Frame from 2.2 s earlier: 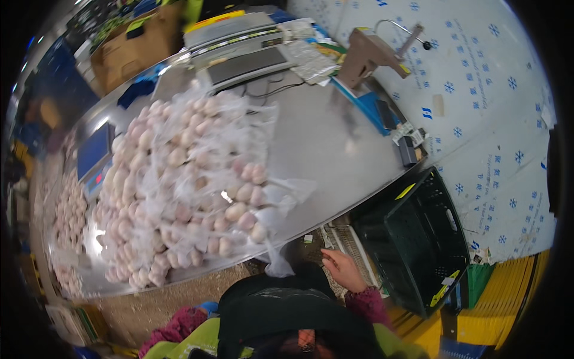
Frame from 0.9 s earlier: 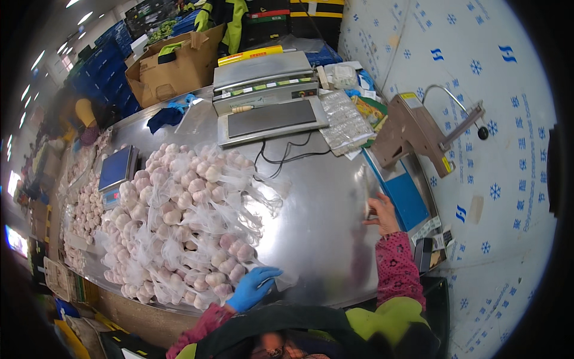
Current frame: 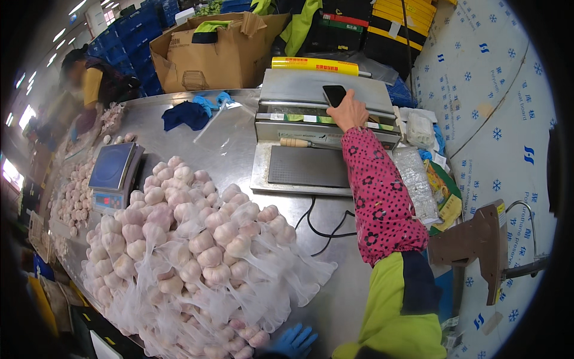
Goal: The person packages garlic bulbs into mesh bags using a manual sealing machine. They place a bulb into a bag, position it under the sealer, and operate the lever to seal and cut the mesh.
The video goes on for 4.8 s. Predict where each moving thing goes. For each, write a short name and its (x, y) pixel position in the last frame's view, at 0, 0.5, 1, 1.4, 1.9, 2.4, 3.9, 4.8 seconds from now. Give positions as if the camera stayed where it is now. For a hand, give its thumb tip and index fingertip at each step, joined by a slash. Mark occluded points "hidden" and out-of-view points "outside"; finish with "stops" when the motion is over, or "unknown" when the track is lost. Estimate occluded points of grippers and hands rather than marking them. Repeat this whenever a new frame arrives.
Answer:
brown lever sealer with blue base: (468, 251) (468, 251) (462, 241) (457, 235) (452, 240) (452, 250) (355, 309) (373, 282)
left hand: (307, 350)/(314, 336) (308, 349)/(314, 335) (302, 347)/(309, 333) (301, 343)/(307, 331) (460, 209)/(455, 199) (458, 200)/(454, 203) (313, 349)/(320, 336) (256, 347)/(265, 341)
right hand: (333, 109)/(349, 98) (339, 153)/(352, 136) (447, 291)/(453, 288) (436, 289)/(442, 292) (425, 299)/(432, 301) (414, 309)/(424, 313) (322, 353)/(342, 349) (324, 357)/(337, 352)

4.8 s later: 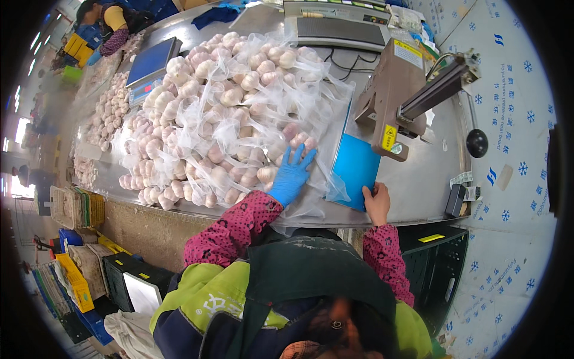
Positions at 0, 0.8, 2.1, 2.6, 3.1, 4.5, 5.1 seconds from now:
mesh bag of garlic: (299, 141) (300, 186) (415, 161) (391, 153) (402, 152) hidden hidden
mesh bag of garlic: hidden hidden (307, 140) (307, 140) (307, 140) (336, 169) (416, 161)
left hand: (304, 173)/(312, 164) (256, 135)/(275, 157) (419, 149)/(422, 147) (398, 115)/(399, 116) (410, 148)/(417, 143) (328, 108)/(330, 140) (429, 149)/(431, 146)
right hand: (365, 188)/(375, 185) (334, 168)/(287, 176) (401, 160)/(412, 150) (479, 119)/(465, 133) (432, 198)/(420, 212) (352, 167)/(344, 151) (416, 160)/(420, 150)

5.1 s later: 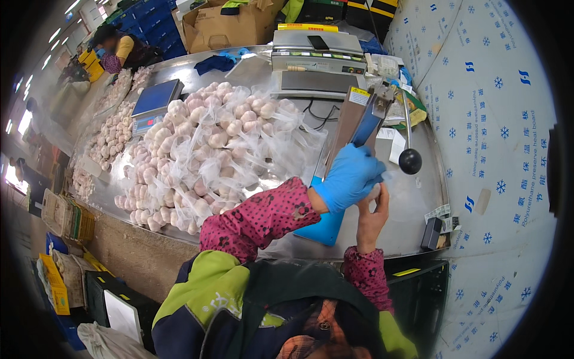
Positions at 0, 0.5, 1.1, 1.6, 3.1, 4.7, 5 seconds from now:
mesh bag of garlic: (368, 193) (350, 172) (364, 175) (424, 251) hidden hidden hidden
mesh bag of garlic: hidden hidden hidden hidden (343, 227) (431, 267) hidden
left hand: (377, 179)/(379, 176) (358, 159)/(356, 163) (363, 166)/(362, 167) (333, 197)/(346, 188) (361, 180)/(354, 210) (212, 159)/(215, 152) (180, 144)/(188, 133)
right hand: (368, 192)/(375, 183) (414, 130)/(406, 143) (381, 227)/(368, 244) (427, 250)/(419, 240) (343, 218)/(352, 201) (436, 271)/(430, 268) (431, 294)/(429, 288)

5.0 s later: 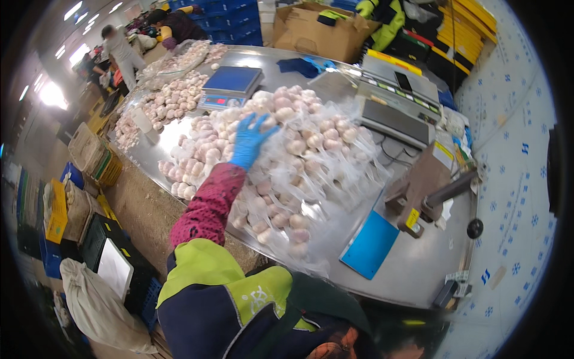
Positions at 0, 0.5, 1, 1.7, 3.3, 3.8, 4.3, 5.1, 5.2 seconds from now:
mesh bag of garlic: hidden (261, 110) (357, 238) (414, 275) (410, 234) hidden hidden hidden hidden
mesh bag of garlic: hidden hidden hidden hidden hidden (279, 120) (276, 126) (419, 266) (423, 255)
left hand: (260, 133)/(274, 127) (256, 83)/(270, 90) (370, 170)/(371, 194) (439, 255)/(430, 271) (446, 253)/(448, 248) (292, 128)/(288, 125) (277, 100)/(285, 100) (443, 255)/(436, 256) (443, 243)/(439, 239)
right hand: (423, 350)/(423, 344) (408, 269)/(399, 263) (384, 227)/(356, 221) (419, 262)/(416, 251) (429, 261)/(427, 255) (435, 336)/(428, 332) (414, 279)/(412, 274) (423, 264)/(420, 253) (425, 251)/(427, 244)

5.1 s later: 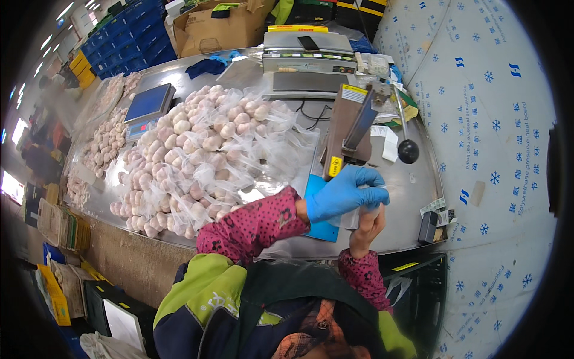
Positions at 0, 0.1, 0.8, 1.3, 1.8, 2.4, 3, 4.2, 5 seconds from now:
mesh bag of garlic: (366, 214) (370, 201) (338, 176) (358, 191) (400, 247) hidden hidden hidden hidden
mesh bag of garlic: hidden hidden hidden hidden hidden (205, 97) (256, 171) (348, 163) (398, 214)
left hand: (384, 194)/(379, 197) (384, 181)/(378, 178) (343, 144)/(347, 153) (378, 182)/(374, 178) (394, 247)/(404, 245) (210, 108)/(218, 101) (249, 129)/(248, 143) (355, 147)/(358, 161) (374, 204)/(383, 199)
right hand: (370, 210)/(366, 199) (372, 196)/(373, 188) (389, 225)/(378, 228) (383, 198)/(376, 199) (412, 238)/(417, 231) (426, 276)/(429, 270) (299, 194)/(302, 175) (390, 211)/(384, 220) (411, 210)/(401, 205)

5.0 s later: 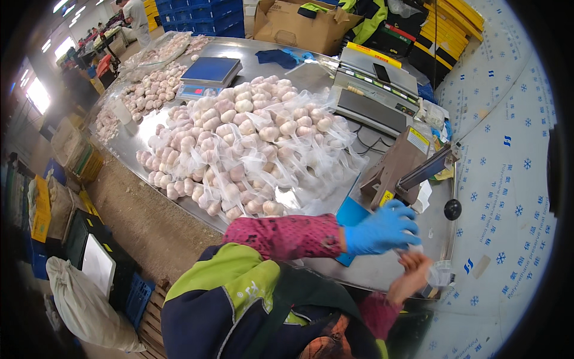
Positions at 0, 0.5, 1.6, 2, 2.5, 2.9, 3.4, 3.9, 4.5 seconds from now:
mesh bag of garlic: hidden (242, 100) (374, 237) (417, 232) (400, 199) (390, 207) (409, 242) (416, 306) (371, 340)
left hand: (403, 244)/(412, 243) (250, 120)/(257, 112) (382, 194)/(382, 208) (425, 223)/(427, 222) (409, 181)/(413, 182) (408, 187)/(414, 186) (411, 230)/(416, 228) (363, 289)/(376, 284) (325, 306)/(334, 301)
right hand: (426, 260)/(418, 253) (418, 322)/(423, 316) (351, 233)/(370, 215) (414, 233)/(422, 227) (467, 190)/(453, 189) (373, 274)/(369, 282) (402, 240)/(403, 230) (427, 317)/(412, 316) (353, 319)/(356, 314)

